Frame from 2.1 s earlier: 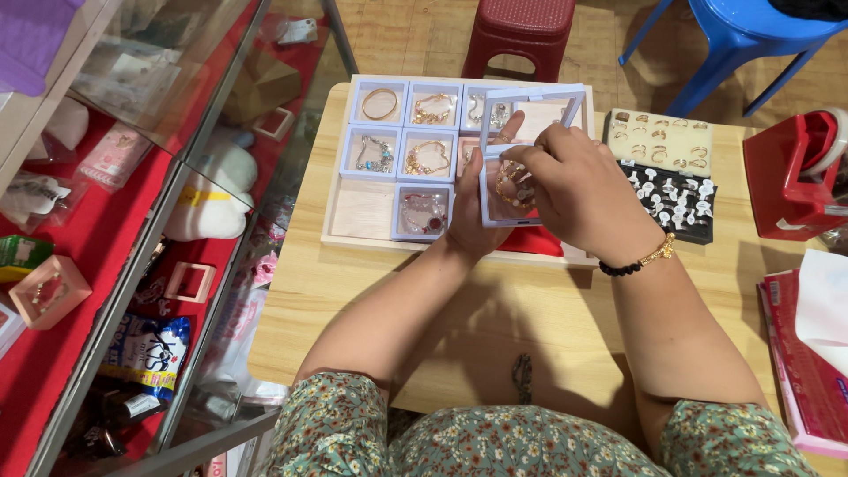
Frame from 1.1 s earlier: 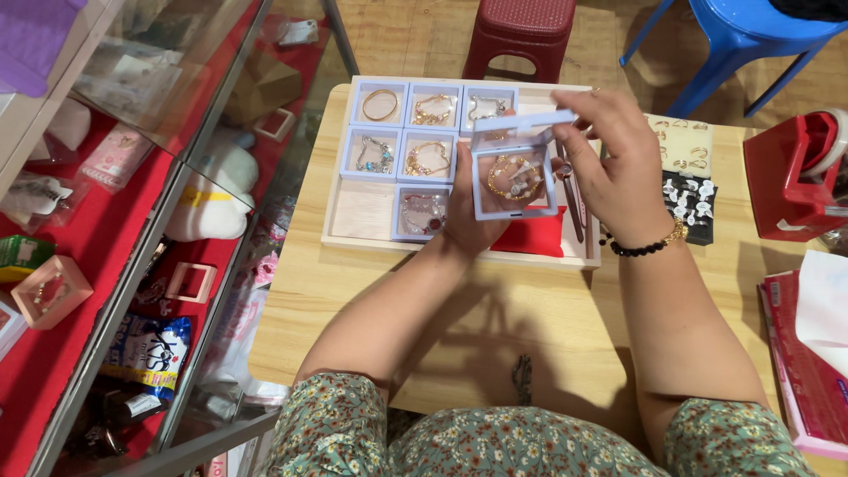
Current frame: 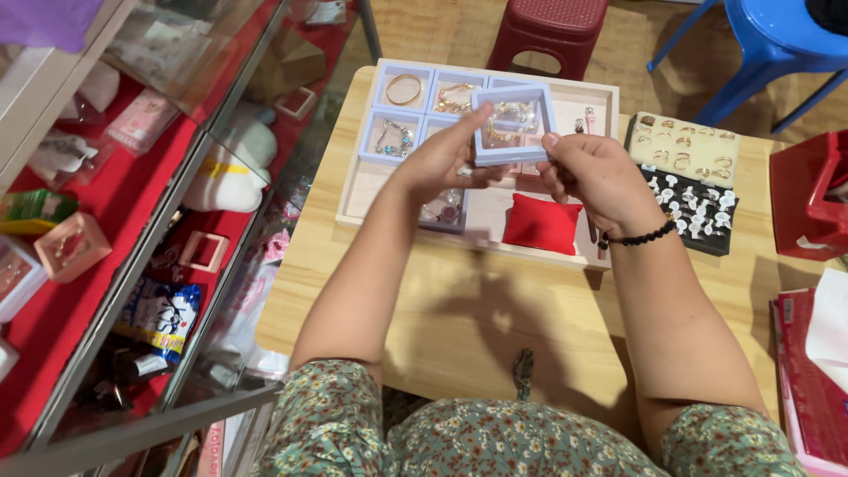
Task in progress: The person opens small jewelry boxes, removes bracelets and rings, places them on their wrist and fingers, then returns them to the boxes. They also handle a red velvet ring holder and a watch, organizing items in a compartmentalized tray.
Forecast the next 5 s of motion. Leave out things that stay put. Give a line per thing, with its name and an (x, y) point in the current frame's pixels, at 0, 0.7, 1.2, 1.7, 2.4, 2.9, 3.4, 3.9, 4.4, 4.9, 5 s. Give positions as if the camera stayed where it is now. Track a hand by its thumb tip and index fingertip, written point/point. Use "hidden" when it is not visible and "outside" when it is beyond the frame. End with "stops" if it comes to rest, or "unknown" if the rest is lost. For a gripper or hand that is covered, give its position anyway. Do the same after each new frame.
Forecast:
lavender frame box with gold bracelet: (513, 125) (443, 159) (381, 179) (378, 192) stops
black bead bracelet with gold charm: (641, 237) (561, 252) (558, 260) (551, 275) (545, 284) (535, 278) (612, 317) outside (757, 259) (729, 254) (722, 245)
left hand: (480, 111)/(502, 140) (416, 182)/(414, 187) (355, 190)/(349, 189) (349, 199)/(340, 194) (347, 195)/(343, 190) (348, 194)/(345, 186) (394, 183)/(394, 173) (550, 158)/(552, 140) (594, 120)/(606, 125) (654, 163)/(625, 170) (678, 224)/(651, 218)
right hand: (549, 139)/(547, 169) (467, 181)/(470, 205) (467, 190)/(457, 211) (454, 227)/(462, 215) (456, 234)/(464, 218) (451, 227)/(459, 212) (590, 323)/(595, 293) (739, 302)/(745, 231) (769, 85)/(668, 58) (661, 108)/(631, 104) (682, 97)/(651, 102)

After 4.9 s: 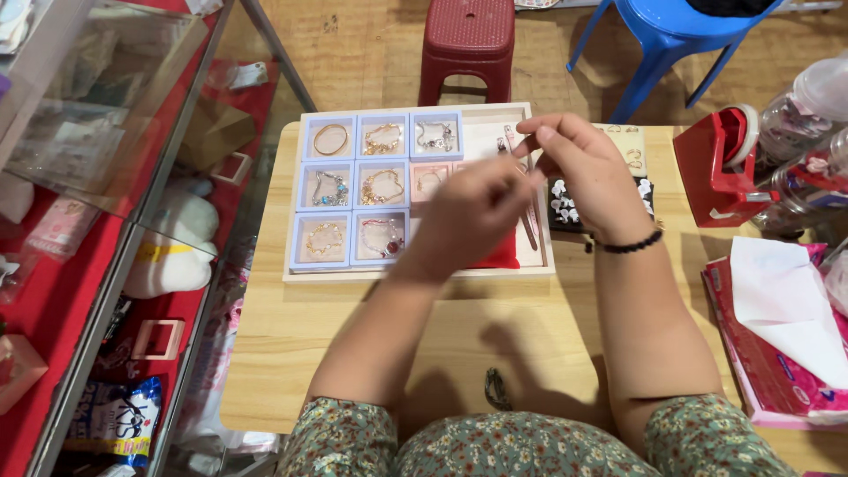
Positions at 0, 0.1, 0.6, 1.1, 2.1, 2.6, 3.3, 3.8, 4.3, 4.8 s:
black bead bracelet with gold charm: (628, 245) (622, 237) (629, 222) (615, 221) (585, 222) (572, 185) (590, 198) (598, 187) (607, 175) (575, 176)
left hand: (541, 179)/(522, 188) (577, 228)/(555, 225) (584, 238)/(587, 219) (563, 226)/(564, 215) (584, 229)/(573, 214) (545, 195)/(527, 176) (547, 237)/(597, 199) (565, 239)/(615, 172) (578, 215)/(559, 204) (545, 199)/(535, 177)
right hand: (544, 128)/(521, 126) (560, 115)/(538, 123) (611, 92)/(596, 97) (600, 96)/(588, 103) (498, 148)/(503, 152) (507, 171)/(500, 160) (527, 233)/(512, 195) (531, 220)/(502, 197) (537, 141)/(532, 146) (538, 209)/(507, 190)

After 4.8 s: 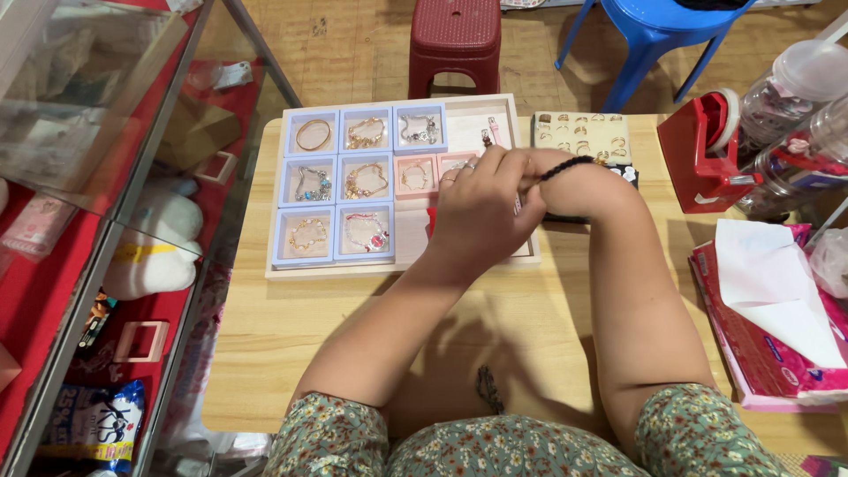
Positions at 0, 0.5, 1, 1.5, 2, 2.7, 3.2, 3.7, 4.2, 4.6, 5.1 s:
black bead bracelet with gold charm: (567, 166) (565, 170) (563, 175) (543, 158) (450, 159) (457, 142) (469, 141) (484, 129) (496, 127) (480, 143) (483, 209)
red velvet pillow: (433, 223) (433, 223) (433, 223) (433, 223) (433, 223) (480, 200) (483, 173) (493, 148) (493, 130) (481, 145) (483, 184)
left hand: (538, 190)/(527, 167) (557, 258)/(558, 200) (514, 164)/(540, 165) (514, 178)/(523, 162) (445, 138)/(450, 129) (450, 141)/(456, 130) (459, 145)/(465, 124) (461, 148)/(454, 131) (477, 133)/(444, 115) (449, 116)/(488, 129) (485, 192)/(484, 164)
right hand: (532, 202)/(500, 183) (518, 236)/(493, 222) (539, 212)/(520, 231) (552, 177)/(537, 173) (483, 233)/(471, 196) (501, 237)/(465, 141) (490, 204)/(468, 140) (488, 175)/(497, 119) (489, 150)/(506, 107) (482, 170)/(493, 118) (491, 194)/(477, 163)

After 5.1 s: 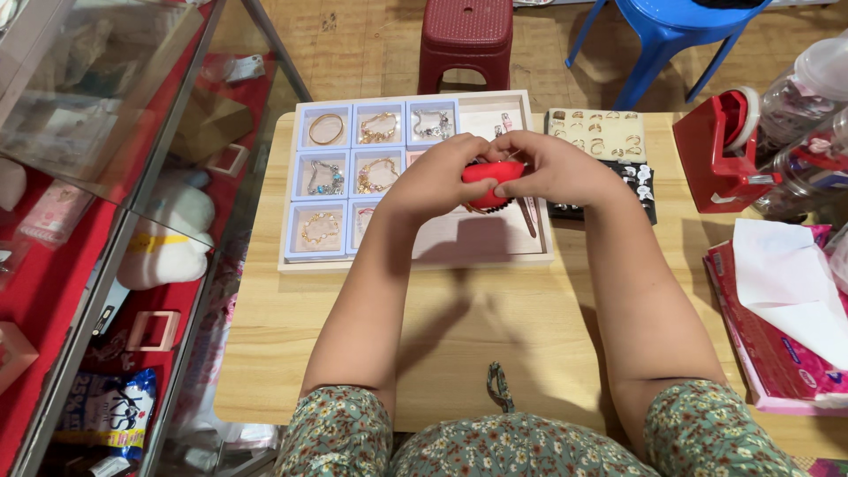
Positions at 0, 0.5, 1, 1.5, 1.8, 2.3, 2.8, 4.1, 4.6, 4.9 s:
red velvet pillow: (492, 180) (489, 193) (480, 215) (482, 212) (482, 213) (484, 214) (485, 203) (493, 213) (490, 214) (486, 211)
left hand: (493, 189)/(492, 160) (477, 204)/(479, 189) (461, 207)/(468, 200) (464, 201)/(474, 196) (465, 196)/(472, 193) (488, 192)/(479, 187) (463, 192)/(457, 187) (486, 227)/(486, 192) (481, 226)/(483, 193) (479, 219)/(475, 200)
right hand: (499, 191)/(485, 159) (495, 203)/(493, 179) (500, 211)/(495, 209) (507, 209)/(509, 206) (502, 212)/(508, 201) (498, 195)/(494, 185) (512, 191)/(512, 181) (523, 214)/(517, 203) (515, 213)/(511, 199) (513, 212)/(504, 195)

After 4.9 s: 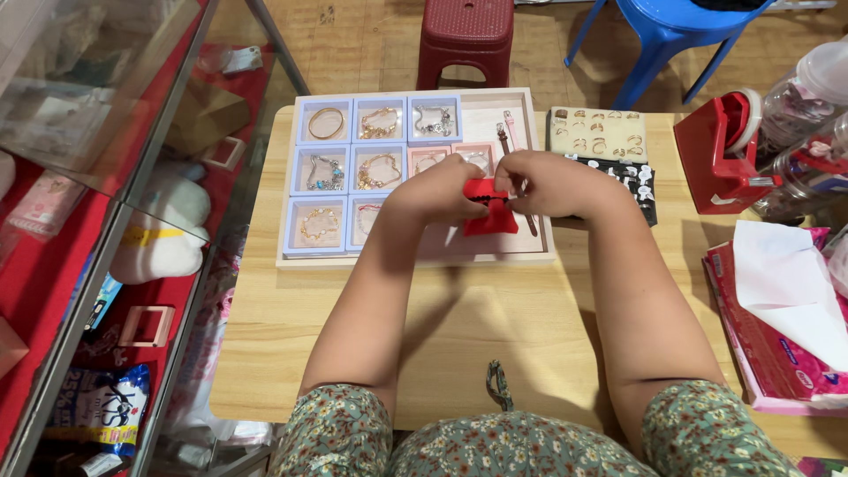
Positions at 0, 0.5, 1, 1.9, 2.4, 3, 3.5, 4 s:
black bead bracelet with gold charm: (486, 199) (480, 186) (479, 138) (474, 158) (443, 217) (439, 224) (433, 232) (433, 232)
red velvet pillow: (488, 207) (483, 177) (472, 141) (469, 159) (438, 220) (433, 228) (445, 225) (445, 225)
gold ring: hidden hidden hidden hidden hidden hidden (489, 126) (525, 122)
left hand: (480, 216)/(475, 196) (473, 157)/(460, 131) (458, 162)/(445, 130) (451, 161)/(447, 148) (418, 133)/(404, 134) (433, 114)/(422, 117) (442, 93)/(519, 121) (457, 98)/(531, 122)
right hand: (514, 208)/(505, 191) (507, 173)/(488, 157) (500, 132)/(505, 128) (483, 207)/(474, 117) (462, 248)/(438, 192) (454, 258)/(432, 200) (517, 142)/(509, 110) (533, 128)/(526, 111)

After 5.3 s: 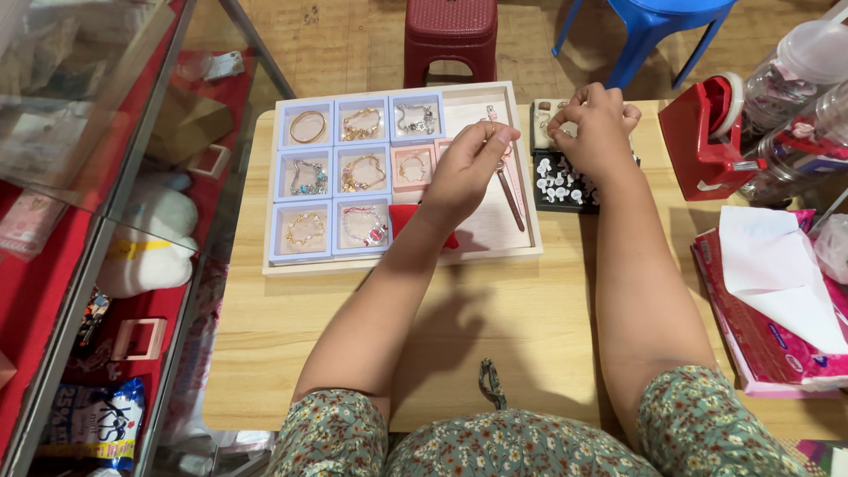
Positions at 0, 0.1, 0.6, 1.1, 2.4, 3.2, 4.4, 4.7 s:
thin gold ring: hidden hidden hidden (527, 123) (556, 123) (557, 123) (555, 124) hidden
left hand: (504, 136)/(517, 137) (504, 134)/(517, 139) (496, 130)/(518, 137) (468, 103)/(527, 130) (463, 104)/(521, 123) (465, 107)/(520, 124) stops
right hand: (552, 138)/(554, 133) (552, 138)/(554, 134) (554, 141)/(552, 138) (533, 121)/(522, 101) (557, 123)/(556, 118) (558, 122)/(558, 115) (560, 125)/(555, 119) (553, 129)/(550, 123)

